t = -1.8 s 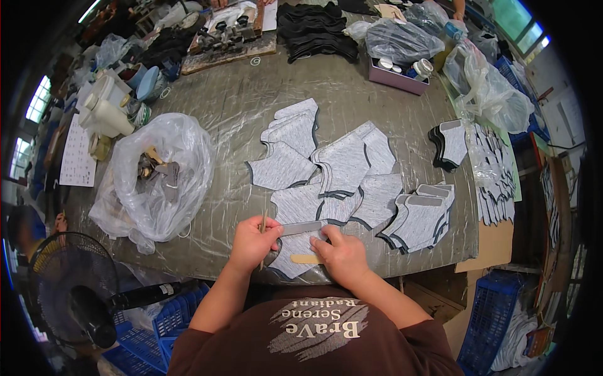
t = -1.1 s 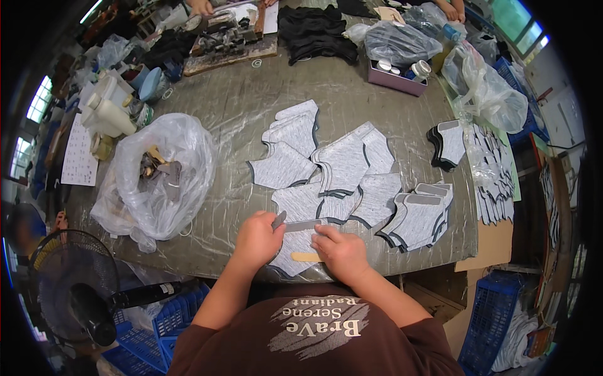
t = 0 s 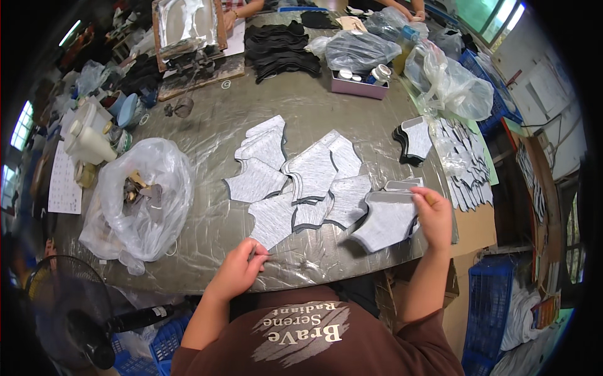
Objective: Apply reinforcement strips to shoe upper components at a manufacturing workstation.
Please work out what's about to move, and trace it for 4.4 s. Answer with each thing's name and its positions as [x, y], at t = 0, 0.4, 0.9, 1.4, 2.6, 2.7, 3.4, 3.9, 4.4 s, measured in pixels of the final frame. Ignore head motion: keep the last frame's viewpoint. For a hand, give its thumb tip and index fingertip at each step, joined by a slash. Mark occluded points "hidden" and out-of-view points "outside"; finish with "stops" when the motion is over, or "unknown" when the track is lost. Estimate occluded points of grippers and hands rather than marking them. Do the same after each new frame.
grey fabric shoe upper piece: [384, 222] [393, 211] stops
grey reinforcement strip: hidden hidden [275, 260] [279, 263] [282, 268] [282, 268] [276, 268] [284, 242] [264, 235]
bunch of tan-backed grey strips: [253, 254] [276, 241] hidden hidden hidden hidden hidden hidden [237, 262]
tan backing paper scraps: [299, 253] [301, 248] [301, 254] [305, 254] [305, 254] [305, 254] [303, 258] [329, 246] hidden
left hand: [265, 259]/[261, 257] [278, 243]/[276, 234] [270, 255]/[279, 239] [272, 260]/[283, 242] [271, 267]/[283, 246] [271, 267]/[283, 247] [272, 266]/[285, 249] [269, 243]/[271, 236] [251, 247]/[253, 248]
right hand: [414, 197]/[410, 192] [288, 246]/[287, 243] [284, 246]/[281, 248] [287, 249]/[285, 251] [289, 249]/[287, 253] [289, 249]/[288, 252] [289, 252]/[288, 255] [337, 228]/[336, 232] [453, 259]/[453, 260]

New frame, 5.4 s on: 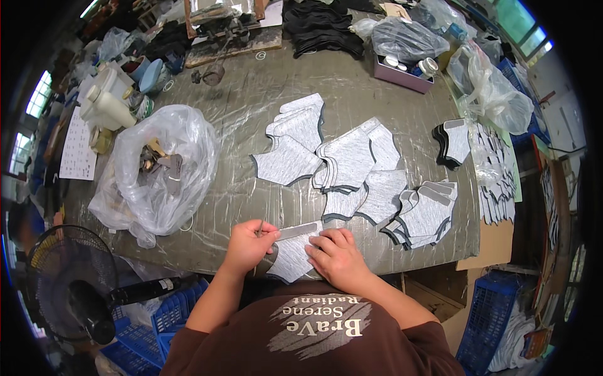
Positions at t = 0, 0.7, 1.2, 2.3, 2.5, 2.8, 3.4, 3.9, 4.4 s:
grey fabric shoe upper piece: [293, 254] [292, 256] [321, 255] [430, 211] stops
grey fabric shoe upper piece: [349, 158] [349, 158] [349, 158] [315, 228] [321, 222] [321, 222] [321, 222] [318, 226] [312, 230]
grey reinforcement strip: [298, 230] [296, 230] [327, 234] [438, 193] stops
grey reinforcement strip: hidden hidden hidden hidden [310, 247] [312, 247] [322, 246] [309, 198] [319, 204]
bunch of tan-backed grey strips: [261, 230] [270, 228] [277, 223] hidden hidden hidden [281, 239] [268, 219] [288, 198]
left hand: [278, 234]/[275, 234] [277, 232]/[271, 232] [297, 236]/[291, 233] [280, 238]/[290, 227] [301, 236]/[311, 222] [305, 236]/[317, 223] [299, 227]/[303, 221] [288, 205]/[285, 204] [299, 208]/[294, 208]
right hand: [313, 262]/[312, 250] [315, 259]/[314, 253] [349, 239]/[354, 221] [323, 247]/[319, 236] [314, 243]/[314, 239] [316, 242]/[316, 241] [330, 233]/[330, 236] [354, 211]/[355, 207] [331, 228]/[331, 220]

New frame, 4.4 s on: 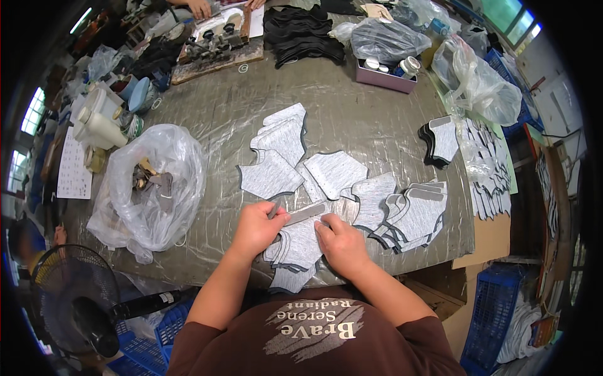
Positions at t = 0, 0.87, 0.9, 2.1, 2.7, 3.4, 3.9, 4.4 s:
grey fabric shoe upper piece: [301, 239] [301, 239] [301, 239] [412, 214] stops
grey reinforcement strip: [305, 213] [304, 213] [304, 213] [418, 189] stops
grey reinforcement strip: hidden hidden hidden hidden hidden [305, 249] [321, 251] [296, 224]
bunch of tan-backed grey strips: [275, 209] [281, 209] [281, 209] [279, 219] hidden hidden hidden [258, 248]
left hand: [287, 218]/[282, 218] [286, 218]/[280, 219] [286, 218]/[280, 219] [288, 223]/[287, 217] [304, 254]/[311, 223] [308, 255]/[314, 225] [294, 243]/[299, 227] [275, 230]/[274, 230]
right hand: [320, 235]/[319, 228] [322, 238]/[319, 226] [322, 238]/[319, 226] [440, 202]/[445, 198] [307, 245]/[305, 248] [310, 247]/[306, 247] [324, 231]/[324, 237] [337, 232]/[338, 230]

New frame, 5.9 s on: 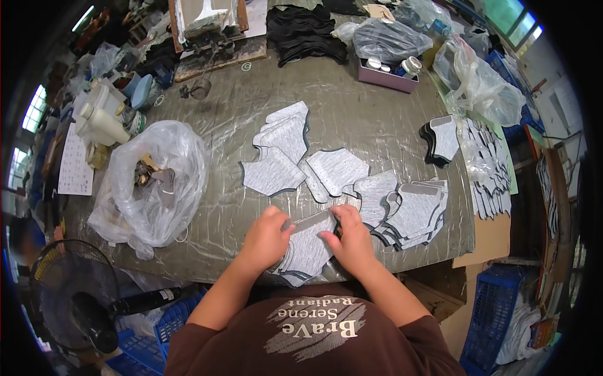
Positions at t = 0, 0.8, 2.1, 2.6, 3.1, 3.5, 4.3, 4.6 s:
grey fabric shoe upper piece: [307, 246] [362, 249] [412, 217] stops
grey reinforcement strip: [310, 221] [367, 232] [415, 196] stops
grey reinforcement strip: hidden hidden [304, 245] [309, 233] [310, 228] stops
bunch of tan-backed grey strips: [285, 225] hidden [284, 278] [275, 272] [268, 267] [269, 265] hidden hidden
tan backing paper scraps: hidden hidden [328, 254] [353, 240] hidden hidden hidden hidden
left hand: [289, 226]/[286, 225] [291, 229]/[291, 229] [301, 233]/[313, 230] [288, 238]/[285, 237] [292, 231]/[290, 229] stops
right hand: [327, 230]/[333, 218] [395, 229]/[399, 227] [315, 240]/[316, 242] [356, 217]/[357, 223] [324, 250]/[326, 244] stops

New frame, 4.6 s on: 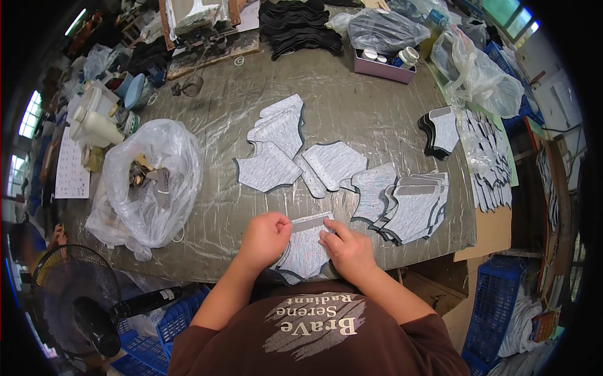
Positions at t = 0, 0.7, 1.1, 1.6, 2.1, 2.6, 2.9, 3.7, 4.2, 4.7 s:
grey fabric shoe upper piece: [304, 249] [306, 260] [305, 264] [323, 271] [403, 216] [410, 214] stops
grey fabric shoe upper piece: hidden hidden hidden [305, 250] [305, 250] [297, 259] [298, 273] stops
grey reinforcement strip: [309, 223] [302, 235] [295, 241] [326, 249] [373, 222] [417, 194] stops
grey reinforcement strip: hidden hidden hidden hidden hidden hidden hidden [298, 252] [292, 256] [295, 228]
bunch of tan-backed grey strips: hidden [259, 267] [260, 268] [260, 267] [260, 265] [260, 264] [273, 255] [276, 253] [278, 252] [251, 229]
tan backing paper scraps: hidden hidden hidden hidden hidden hidden [322, 239] [317, 242] [322, 242] [351, 231]
left hand: [289, 225]/[286, 225] [288, 230]/[288, 233] [290, 233]/[292, 232] [291, 231]/[293, 229] [285, 229]/[293, 226] [247, 223]/[262, 223] [270, 250]/[287, 235] [309, 270]/[299, 221] [276, 226]/[291, 223] [272, 232]/[268, 228]
right hand: [323, 244]/[326, 237] [324, 238]/[319, 227] [311, 243]/[306, 235] [336, 249]/[339, 243] [406, 190]/[404, 186] [306, 243]/[307, 241] [307, 238]/[302, 240] [300, 250]/[298, 253] [304, 245]/[304, 245] [357, 208]/[355, 211]

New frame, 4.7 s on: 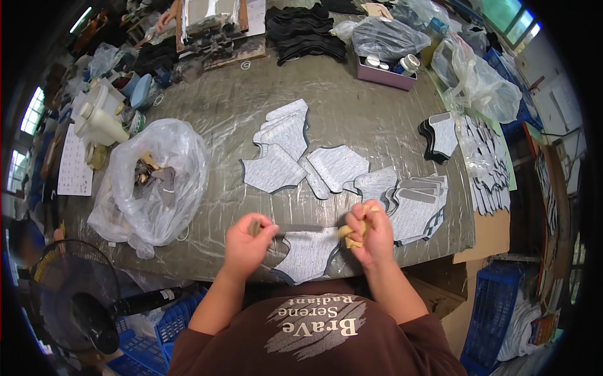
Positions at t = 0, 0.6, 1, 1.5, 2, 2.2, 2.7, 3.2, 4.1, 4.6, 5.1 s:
grey fabric shoe upper piece: [307, 255] [307, 255] [307, 255] [304, 256] [306, 250] [319, 239] [395, 213] stops
grey reinforcement strip: [300, 228] [312, 233] [313, 233] [314, 232] [311, 223] [325, 218] [404, 194] stops
grey reinforcement strip: hidden hidden hidden hidden hidden hidden hidden hidden [270, 228] [308, 235] [309, 234]
bunch of tan-backed grey strips: [256, 228] [276, 228] [278, 226] [284, 226] hidden hidden hidden hidden [235, 227] [271, 232] [274, 228]
tan backing paper scraps: [354, 232] hidden hidden hidden hidden [364, 223] [346, 235] [326, 248] [353, 226] hidden hidden
left hand: [277, 232]/[273, 227] [293, 232]/[290, 232] [292, 231]/[289, 233] [291, 230]/[286, 225] [290, 231]/[290, 225] [287, 228]/[291, 223] [296, 243]/[299, 217] [307, 263]/[316, 234] [254, 227]/[251, 227] [286, 238]/[285, 237] [289, 235]/[287, 237]
right hand: [360, 210]/[358, 213] [323, 257]/[325, 252] [323, 256]/[325, 251] [324, 249]/[329, 239] [328, 230]/[336, 227] [346, 223]/[353, 219] [350, 229]/[347, 226] [309, 254]/[306, 255] [340, 228]/[339, 223] [321, 252]/[323, 248] [322, 253]/[323, 247]

